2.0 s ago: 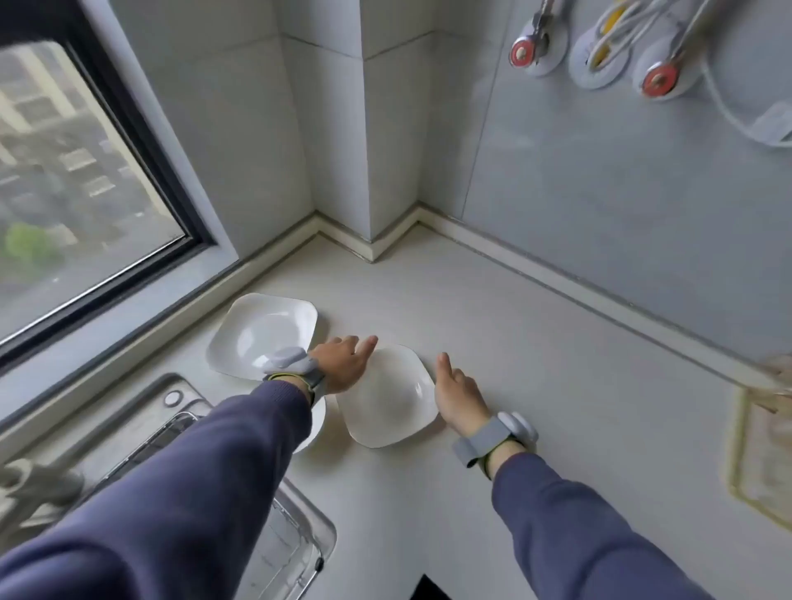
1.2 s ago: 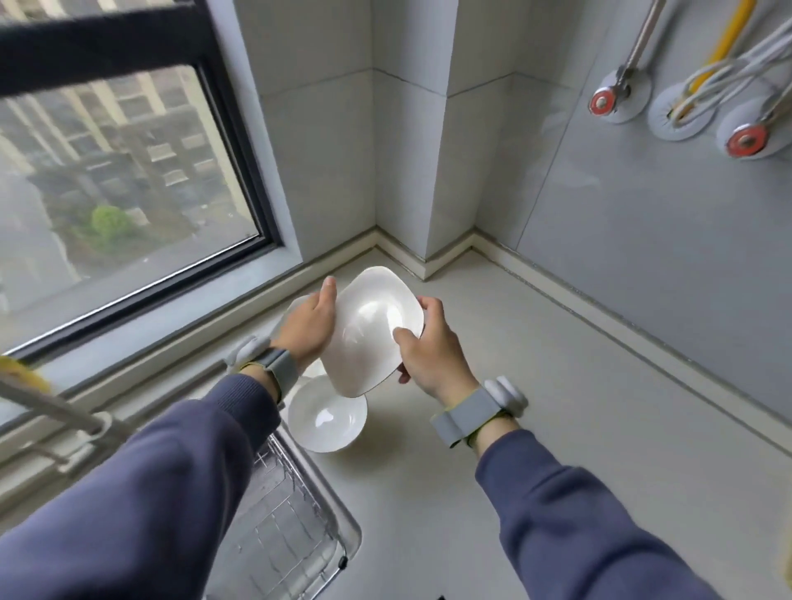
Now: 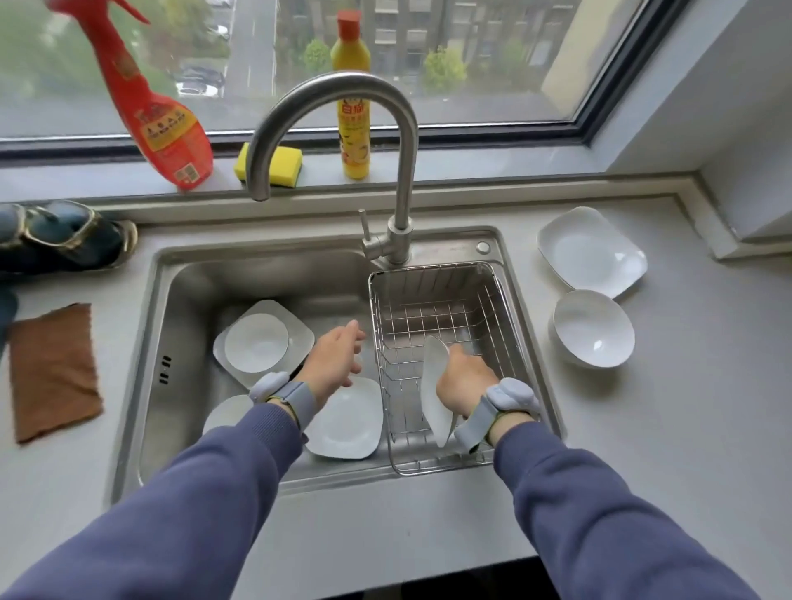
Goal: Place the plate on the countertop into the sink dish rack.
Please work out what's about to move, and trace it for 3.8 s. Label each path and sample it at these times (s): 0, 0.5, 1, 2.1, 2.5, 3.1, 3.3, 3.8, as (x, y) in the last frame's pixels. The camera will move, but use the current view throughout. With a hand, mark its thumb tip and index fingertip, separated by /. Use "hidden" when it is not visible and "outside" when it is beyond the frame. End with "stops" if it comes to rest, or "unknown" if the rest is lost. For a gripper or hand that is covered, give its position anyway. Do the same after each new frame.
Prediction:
white square plate: (345, 419) (345, 419) (345, 419) (332, 405) (305, 354) (425, 276) (467, 300) (460, 378)
left hand: (352, 322)/(367, 339) (329, 330)/(342, 348) (313, 344)/(324, 369) (315, 340)/(314, 367) (264, 302)/(281, 333) (390, 325)/(386, 315) (455, 393)/(437, 333) (454, 406)/(439, 336)
right hand: (451, 374)/(453, 364) (445, 379)/(444, 367) (365, 365)/(368, 345) (328, 407)/(335, 422) (316, 361)/(335, 346) (447, 280)/(450, 228) (491, 300)/(490, 250) (485, 372)/(476, 333)

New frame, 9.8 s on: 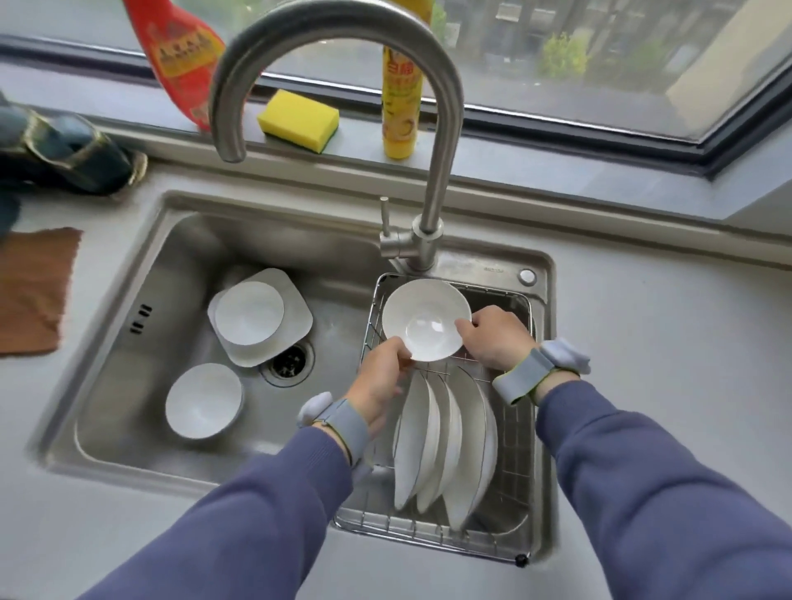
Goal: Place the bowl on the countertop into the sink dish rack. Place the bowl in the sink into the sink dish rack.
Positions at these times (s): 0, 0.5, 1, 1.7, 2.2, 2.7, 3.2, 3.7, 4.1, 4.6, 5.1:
white round bowl: (427, 319) (418, 328) (418, 329) (422, 340) stops
white round bowl: (249, 313) (249, 313) (249, 313) (249, 313) (251, 312) (264, 283) (384, 306) (415, 324) stops
left hand: (409, 354)/(417, 355) (414, 363)/(415, 364) (419, 350)/(421, 358) (226, 292)/(232, 301) (218, 281)/(232, 294) (218, 244)/(240, 268) (339, 281)/(353, 318) (395, 343)/(396, 357) (405, 349)/(404, 358) (356, 322)/(364, 354) (226, 311)/(215, 297)
right hand: (463, 320)/(473, 350) (446, 324)/(467, 352) (444, 321)/(465, 354) (274, 296)/(270, 303) (272, 315)/(274, 328) (280, 293)/(288, 304) (428, 314)/(419, 303) (451, 312)/(447, 307) (447, 314)/(451, 314) (426, 285)/(433, 281) (265, 340)/(281, 330)

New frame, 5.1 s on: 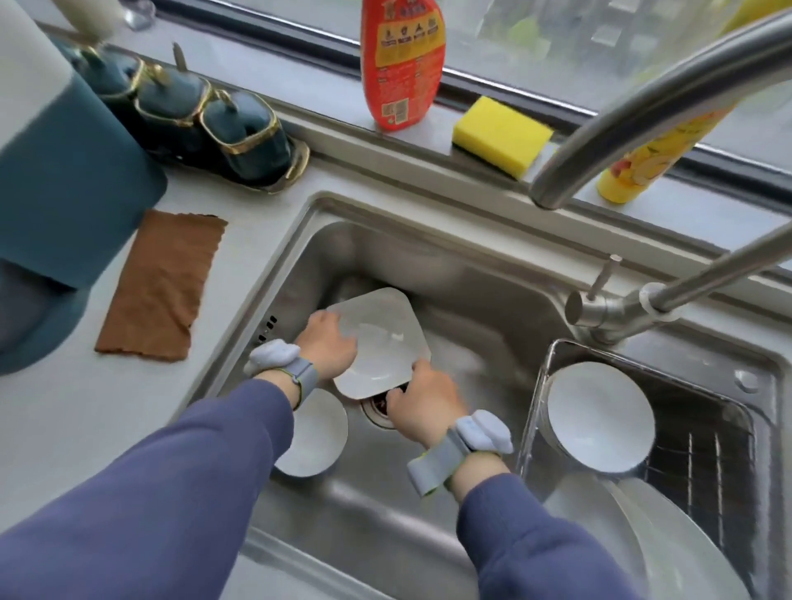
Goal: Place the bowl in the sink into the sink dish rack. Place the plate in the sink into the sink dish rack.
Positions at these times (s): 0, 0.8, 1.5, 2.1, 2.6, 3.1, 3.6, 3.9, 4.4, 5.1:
white square plate: (596, 526) (596, 526) (596, 526) outside outside outside outside outside (598, 570) (598, 570)
white square plate: (643, 538) (643, 538) (643, 538) outside outside outside outside outside outside outside
white square plate: (693, 544) (693, 544) (693, 544) outside outside outside outside outside stops
white square plate: (377, 343) (382, 343) (525, 374) outside outside outside outside outside outside outside
left hand: (350, 336)/(334, 314) (352, 289)/(334, 296) (477, 320)/(462, 350) outside/(756, 551) outside/(727, 543) outside/(720, 544) outside/(721, 534) outside/(724, 526) (523, 474)/(513, 401) (303, 424)/(295, 395)
right hand: (399, 387)/(410, 374) (410, 363)/(426, 347) (576, 434)/(578, 364) outside outside outside/(790, 596) outside/(761, 564) outside/(782, 582) (572, 472)/(565, 443) (334, 451)/(333, 462)

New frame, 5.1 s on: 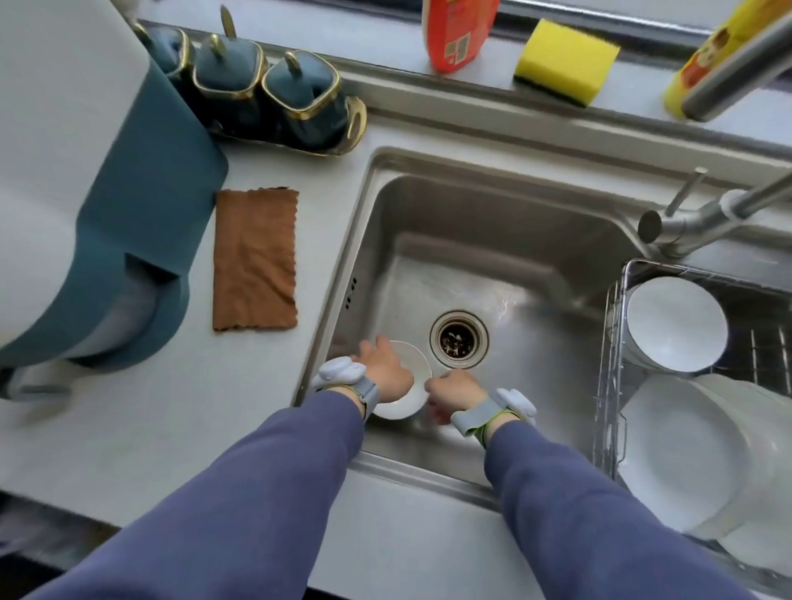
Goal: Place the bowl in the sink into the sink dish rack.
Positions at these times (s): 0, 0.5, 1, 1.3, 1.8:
white round bowl: (398, 380) (408, 376) (538, 313) (672, 307) (688, 316)
left hand: (399, 373)/(380, 350) (402, 372)/(385, 351) (536, 296)/(511, 285) (678, 302)/(640, 302) (733, 345)/(667, 347)
right hand: (429, 393)/(428, 403) (426, 396)/(426, 384) (595, 330)/(586, 308) (750, 306)/(741, 304) (739, 287)/(758, 292)

